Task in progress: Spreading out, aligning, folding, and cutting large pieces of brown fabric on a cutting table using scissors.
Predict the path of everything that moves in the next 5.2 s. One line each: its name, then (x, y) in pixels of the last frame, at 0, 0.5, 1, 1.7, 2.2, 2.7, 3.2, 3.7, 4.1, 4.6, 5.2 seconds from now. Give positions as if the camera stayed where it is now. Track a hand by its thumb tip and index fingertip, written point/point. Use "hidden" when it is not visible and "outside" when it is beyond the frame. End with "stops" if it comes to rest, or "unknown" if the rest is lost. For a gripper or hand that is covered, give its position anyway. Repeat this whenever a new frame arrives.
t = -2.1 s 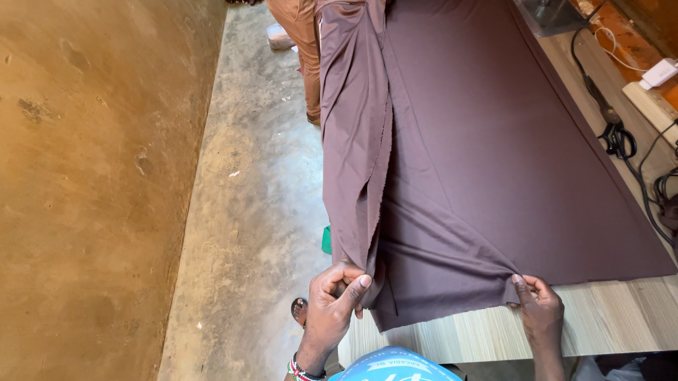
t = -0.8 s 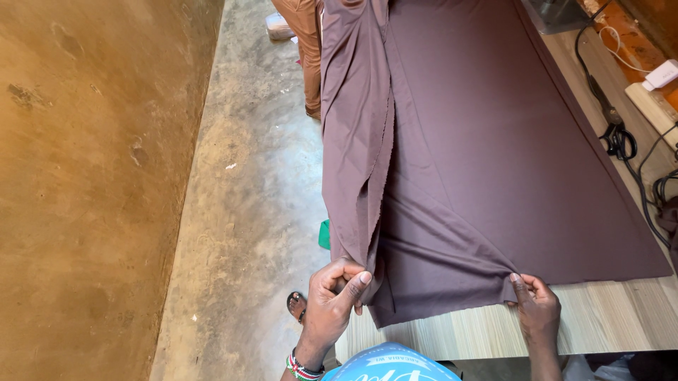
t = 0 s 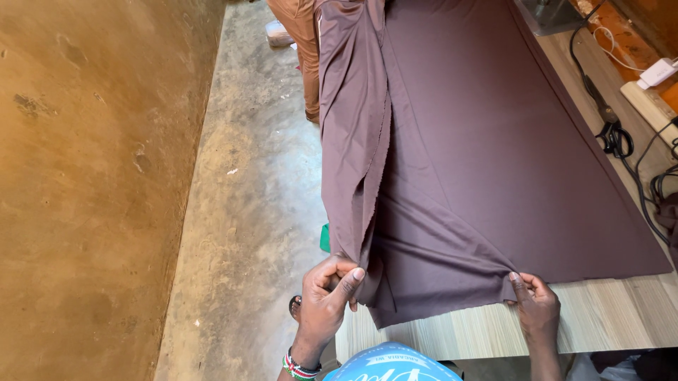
large brown fabric sheet: (403, 175) (369, 203) (359, 200) (372, 179) (369, 177) (366, 177) stops
left hand: (361, 270)/(359, 285) (216, 235)/(222, 240) (221, 249)/(227, 259) (394, 296)/(390, 311) (388, 288)/(385, 302) (381, 286)/(376, 303) (377, 283)/(375, 299) (375, 280)/(371, 295) (373, 279)/(369, 294) stops
right hand: (514, 274)/(514, 276) (521, 275)/(525, 276) (515, 241)/(518, 236) (420, 277)/(421, 281) (414, 276)/(413, 282) (410, 275)/(410, 280) (405, 276)/(407, 285) (408, 272)/(409, 277) stops

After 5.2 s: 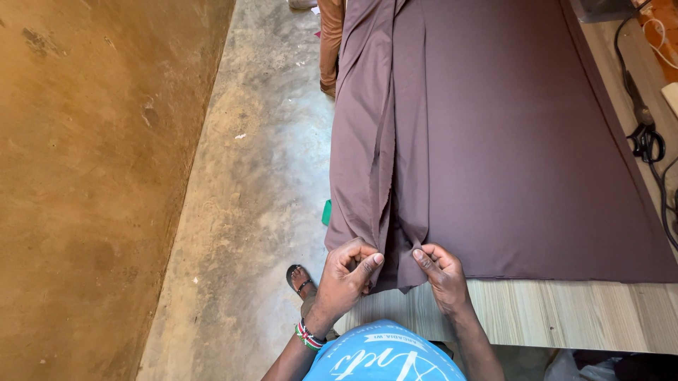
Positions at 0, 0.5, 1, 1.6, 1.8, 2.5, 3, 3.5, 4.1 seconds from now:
large brown fabric sheet: (381, 150) (382, 150) (382, 151) (304, 161) (263, 157) (175, 145) (220, 138) (211, 131) (186, 100)
left hand: (380, 254)/(375, 267) (379, 253)/(374, 266) (350, 237)/(347, 252) (126, 199)/(128, 203) (77, 186)/(78, 191) outside (48, 182)/(44, 186) (12, 160)/(9, 164) outside
right hand: (416, 253)/(416, 257) (416, 253)/(416, 258) (426, 253)/(424, 253) (498, 240)/(499, 241) (463, 252)/(464, 253) (404, 222)/(408, 224) (463, 249)/(467, 252) (452, 247)/(455, 249) (435, 226)/(438, 229)

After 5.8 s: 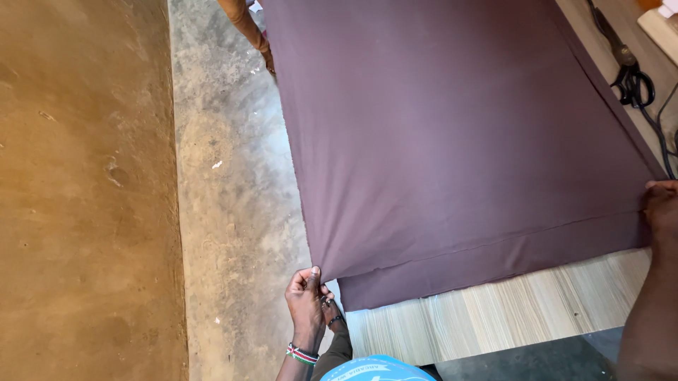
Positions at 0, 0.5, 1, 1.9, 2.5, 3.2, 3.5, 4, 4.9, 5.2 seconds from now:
large brown fabric sheet: (450, 127) (455, 149) (444, 158) (436, 174) (461, 128) (447, 130) (443, 131) (438, 126) (432, 124) (431, 124)
left hand: (315, 268)/(318, 275) (330, 280)/(332, 286) (335, 284)/(331, 286) (345, 290)/(341, 293) (344, 289)/(340, 292) (347, 291)/(344, 296) stops
right hand: (652, 181)/(656, 183) outside outside unknown

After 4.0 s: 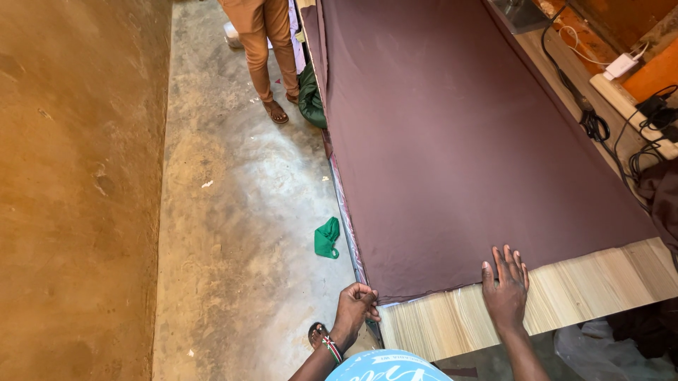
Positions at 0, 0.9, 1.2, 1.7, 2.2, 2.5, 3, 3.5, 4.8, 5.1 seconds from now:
large brown fabric sheet: (464, 143) (459, 141) (458, 141) (458, 141) (458, 140) (454, 136) (453, 133) (455, 143) stops

